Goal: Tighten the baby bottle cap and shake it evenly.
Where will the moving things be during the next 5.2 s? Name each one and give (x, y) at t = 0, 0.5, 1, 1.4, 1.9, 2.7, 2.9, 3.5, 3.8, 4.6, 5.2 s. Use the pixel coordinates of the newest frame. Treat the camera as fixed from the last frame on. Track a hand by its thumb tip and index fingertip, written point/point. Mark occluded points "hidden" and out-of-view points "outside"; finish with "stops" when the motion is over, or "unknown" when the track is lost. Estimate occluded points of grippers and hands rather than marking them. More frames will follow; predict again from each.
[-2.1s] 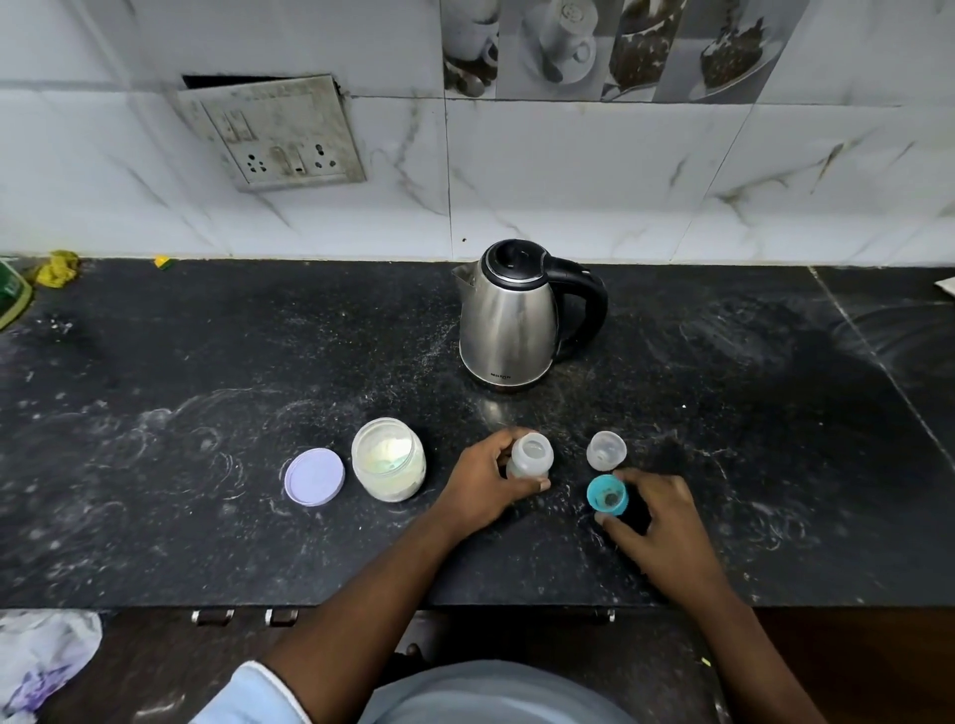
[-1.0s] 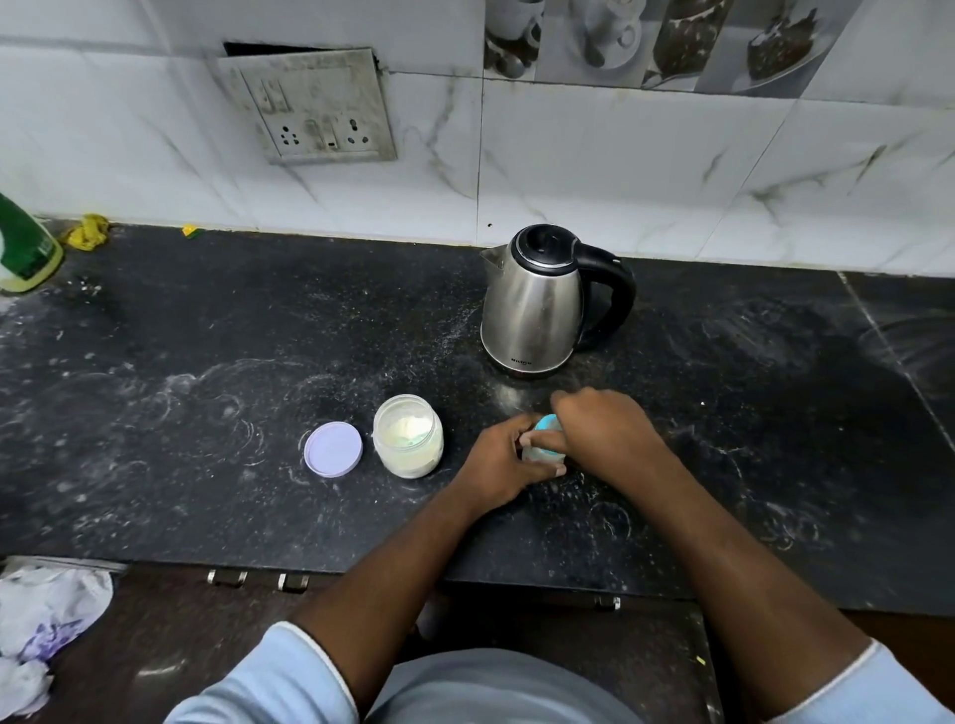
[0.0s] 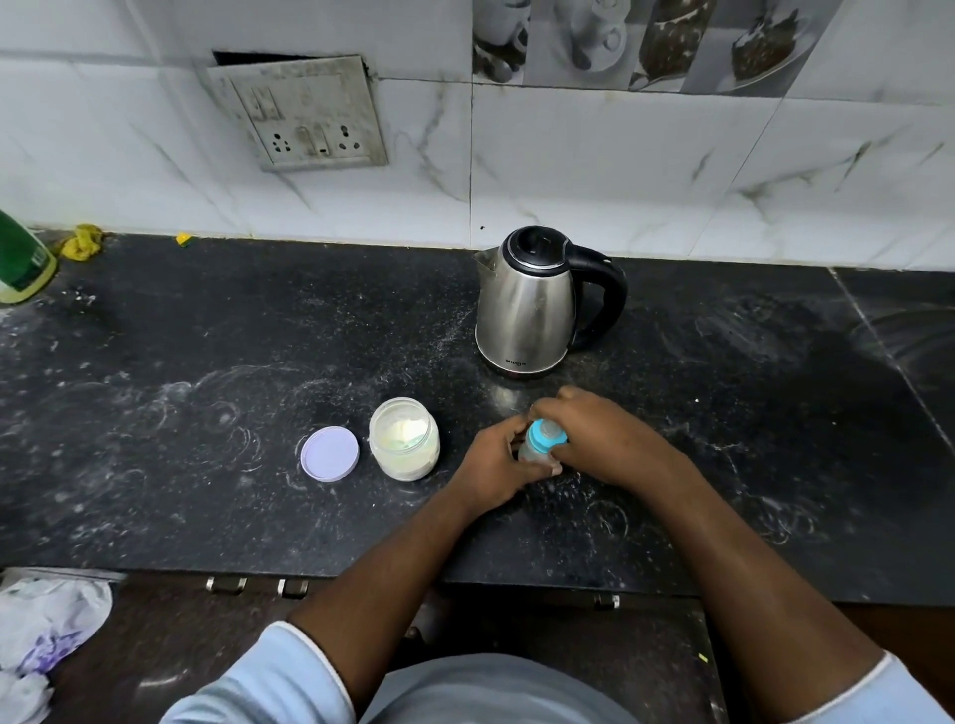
translucent baby bottle: (536, 454) (529, 449) (529, 452) (528, 452) (538, 454) (536, 440) (533, 438) (538, 438) (538, 443) (537, 431) (533, 429)
teal bottle ring with nipple: (546, 434) (542, 427) (541, 432) (538, 430) (547, 432) (558, 409) (558, 411) (564, 408) (567, 413) (553, 380) (560, 373)
clear bottle cap: (628, 436) (628, 436) (628, 436) (628, 436) (620, 439) (615, 404) (606, 394) (583, 393) (584, 396) (559, 352) (575, 347)
left hand: (554, 470)/(546, 430) (551, 471)/(550, 445) (550, 470)/(545, 439) (548, 470)/(550, 445) (555, 477)/(543, 427) (572, 453)/(551, 399) (566, 454)/(547, 398) (574, 449)/(562, 391) (577, 453)/(567, 395) (569, 423)/(553, 374) (562, 419)/(531, 375)
right hand: (555, 452)/(534, 419) (524, 425)/(560, 416) (540, 442)/(548, 415) (530, 437)/(551, 420) (615, 473)/(629, 413) (612, 435)/(598, 379) (613, 419)/(579, 360) (600, 413)/(556, 368) (600, 419)/(554, 372) (581, 362)/(572, 319) (541, 414)/(573, 334)

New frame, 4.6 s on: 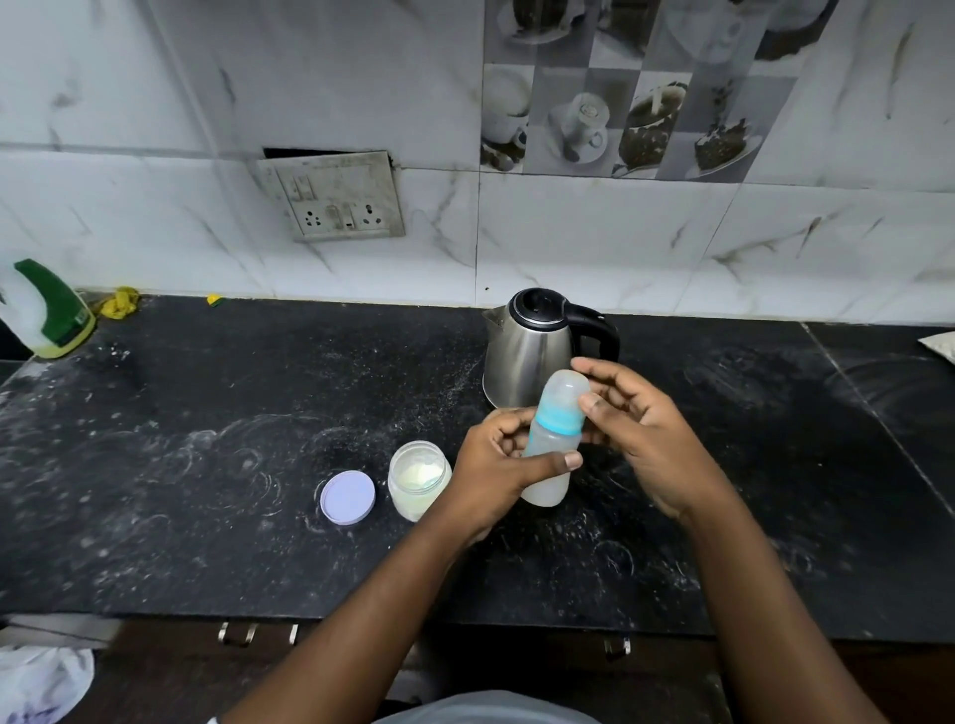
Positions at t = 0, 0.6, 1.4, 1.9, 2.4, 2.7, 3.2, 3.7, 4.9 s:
translucent baby bottle: (548, 466) (545, 461) (546, 472) (546, 502) (563, 469) (547, 490) (543, 484) (565, 490) (593, 461)
teal bottle ring with nipple: (560, 419) (566, 412) (564, 434) (568, 457) (611, 439) (583, 441) (577, 433) (596, 439) (647, 431)
clear bottle cap: (566, 393) (580, 388) (573, 411) (576, 435) (631, 433) (603, 424) (598, 414) (616, 421) (673, 425)
left hand: (576, 457)/(560, 415) (571, 450)/(540, 415) (523, 575)/(502, 509) (524, 584)/(490, 521) stops
right hand: (585, 402)/(575, 366) (552, 448)/(576, 378) (543, 467)/(579, 393) (549, 490)/(591, 408) (585, 459)/(618, 423) (572, 458)/(608, 407) (561, 464)/(602, 393) (581, 466)/(615, 400) (610, 459)/(652, 408)

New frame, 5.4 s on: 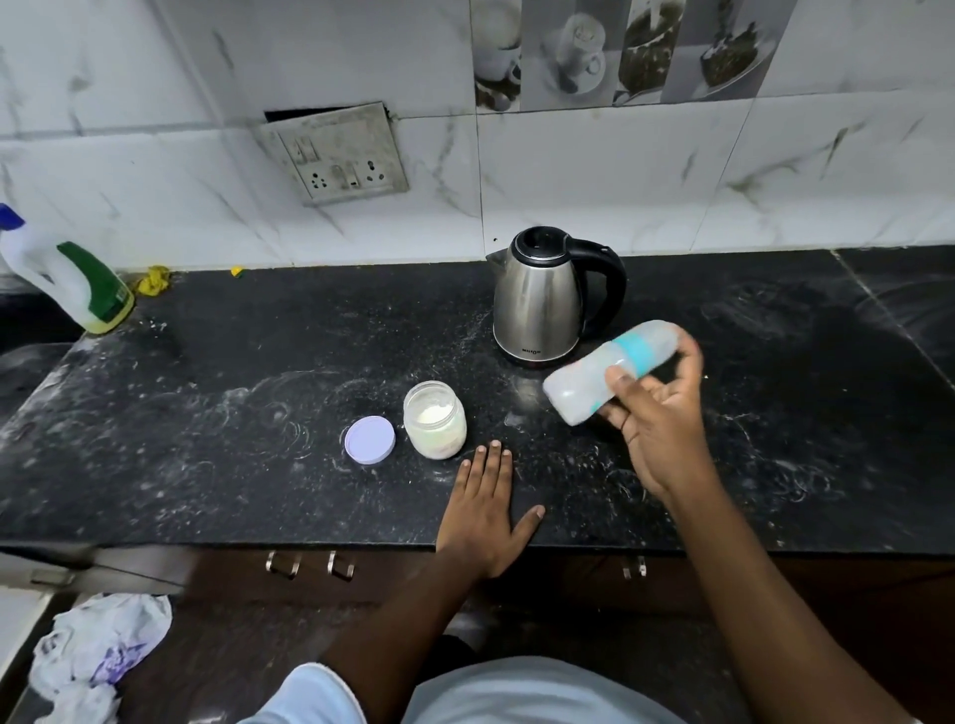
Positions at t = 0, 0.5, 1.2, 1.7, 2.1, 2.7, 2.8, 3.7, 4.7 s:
translucent baby bottle: (583, 385) (599, 375) (573, 401) (561, 421) (581, 387) (570, 431) (598, 383) (581, 396) (603, 363)
teal bottle ring with nipple: (634, 352) (650, 345) (606, 358) (586, 373) (626, 346) (589, 379) (641, 343) (618, 350) (650, 323)
clear bottle cap: (657, 339) (674, 332) (623, 335) (601, 348) (647, 329) (600, 355) (662, 326) (635, 329) (674, 304)
right hand: (600, 381)/(644, 329) (614, 370)/(659, 323) (586, 384)/(623, 325) (574, 398)/(604, 332) (595, 380)/(639, 321) (584, 404)/(611, 335) (617, 372)/(656, 321) (600, 380)/(636, 316) (613, 359)/(666, 293)

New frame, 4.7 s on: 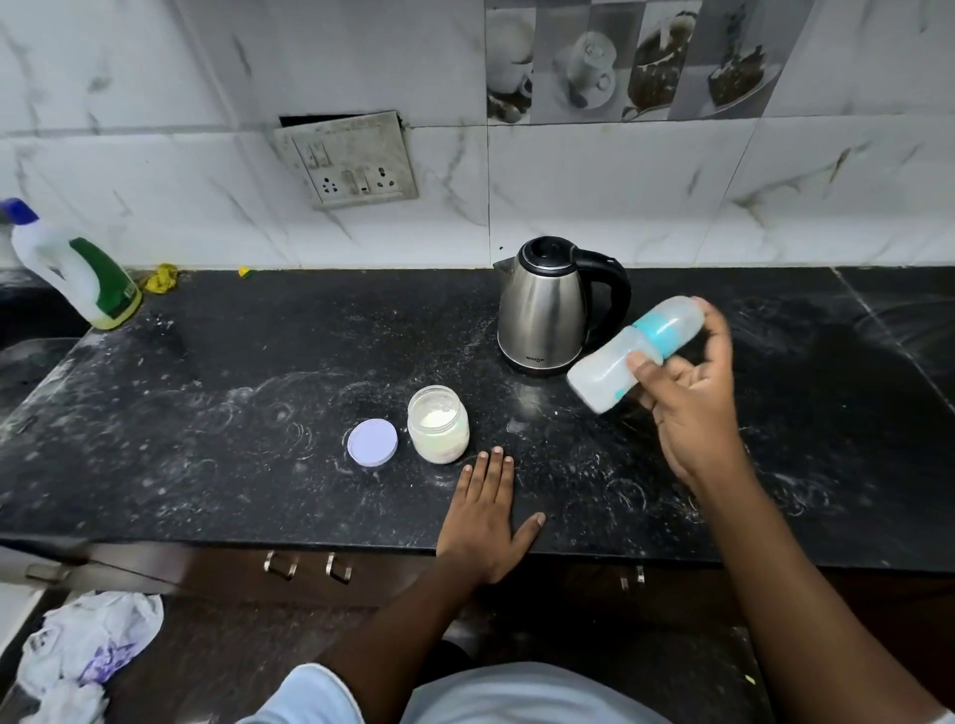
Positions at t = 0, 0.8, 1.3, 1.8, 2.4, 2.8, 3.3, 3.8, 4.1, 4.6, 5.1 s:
translucent baby bottle: (609, 372) (599, 380) (617, 363) (611, 378) (596, 395) (611, 385) (613, 385) (598, 401) (609, 387) (583, 416) (586, 413)
teal bottle ring with nipple: (657, 334) (643, 341) (670, 330) (658, 342) (625, 351) (646, 343) (650, 341) (627, 358) (644, 341) (603, 367) (608, 364)
clear bottle cap: (680, 316) (665, 323) (697, 314) (680, 326) (641, 327) (664, 321) (668, 321) (641, 333) (662, 320) (616, 342) (621, 339)
right hand: (619, 368)/(672, 305) (617, 370)/(658, 314) (633, 362)/(688, 306) (626, 374)/(668, 319) (610, 382)/(646, 311) (625, 372)/(666, 308) (633, 367)/(671, 306) (614, 382)/(649, 315) (627, 372)/(666, 307) (596, 396)/(623, 321) (594, 392)/(626, 316)

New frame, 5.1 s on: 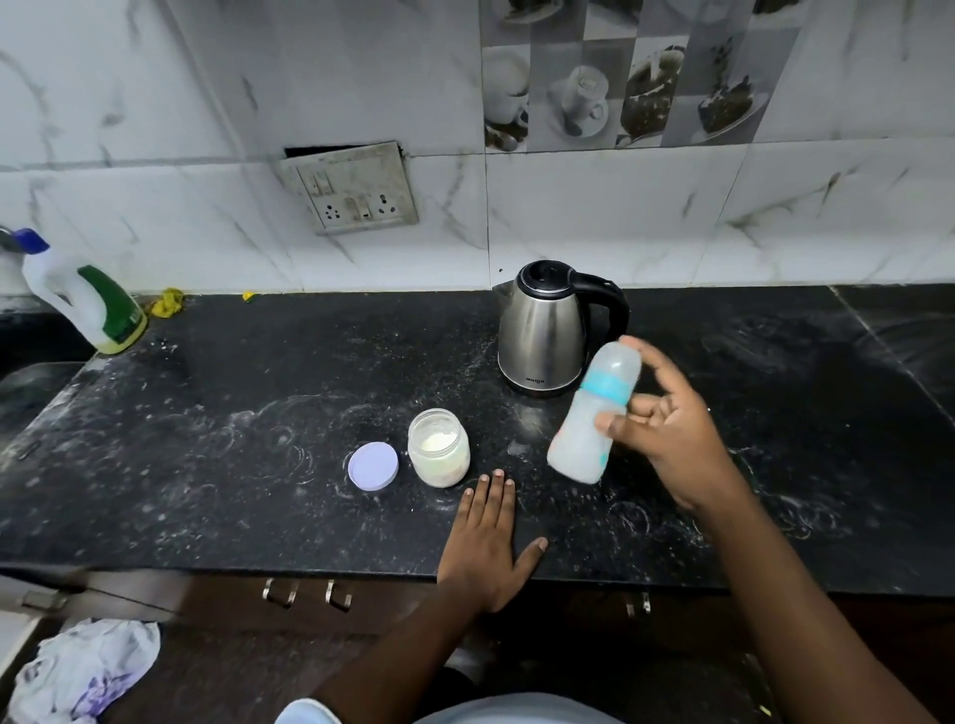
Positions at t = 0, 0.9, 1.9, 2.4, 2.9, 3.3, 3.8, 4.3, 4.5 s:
translucent baby bottle: (585, 437) (605, 406) (597, 407) (602, 406) (600, 405) (575, 450) (578, 456) (582, 434) (569, 441)
teal bottle ring with nipple: (606, 388) (645, 368) (642, 369) (644, 366) (638, 364) (591, 399) (590, 400) (603, 384) (584, 396)
clear bottle cap: (618, 363) (665, 350) (663, 352) (665, 348) (656, 345) (599, 372) (598, 375) (615, 357) (594, 369)
right hand: (592, 416)/(623, 340) (618, 396)/(659, 341) (614, 398)/(656, 341) (616, 400)/(659, 338) (612, 394)/(654, 331) (582, 429)/(608, 351) (588, 433)/(605, 352) (591, 415)/(623, 335) (573, 431)/(601, 345)

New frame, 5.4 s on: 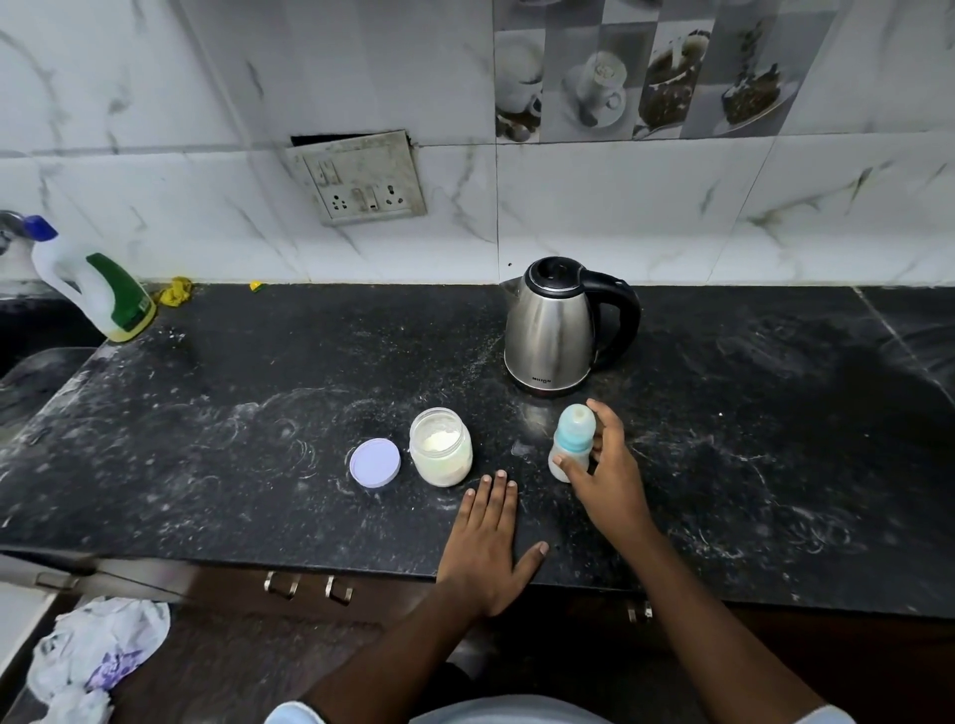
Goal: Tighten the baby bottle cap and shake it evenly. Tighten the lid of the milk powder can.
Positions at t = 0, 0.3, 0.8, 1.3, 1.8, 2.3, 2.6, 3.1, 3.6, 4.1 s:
round lavender lid: (375, 463) (375, 463) (375, 463) (375, 463) (377, 456) (365, 428) (417, 382) (439, 394) (434, 428) (430, 434)
left hand: (543, 542)/(508, 478) (542, 541)/(508, 479) (543, 541)/(508, 479) (485, 528)/(477, 493) (392, 462)/(355, 419) (370, 413)/(331, 393) (401, 374)/(393, 337) (406, 380)/(408, 358) (449, 479)/(435, 423) (446, 466)/(434, 425)
right hand: (560, 461)/(586, 401) (561, 458)/(589, 399) (558, 462)/(590, 402) (572, 448)/(578, 425) (472, 453)/(469, 439) (453, 438)/(450, 414) (406, 432)/(415, 352) (429, 425)/(420, 360) (451, 456)/(403, 411) (435, 466)/(410, 414)

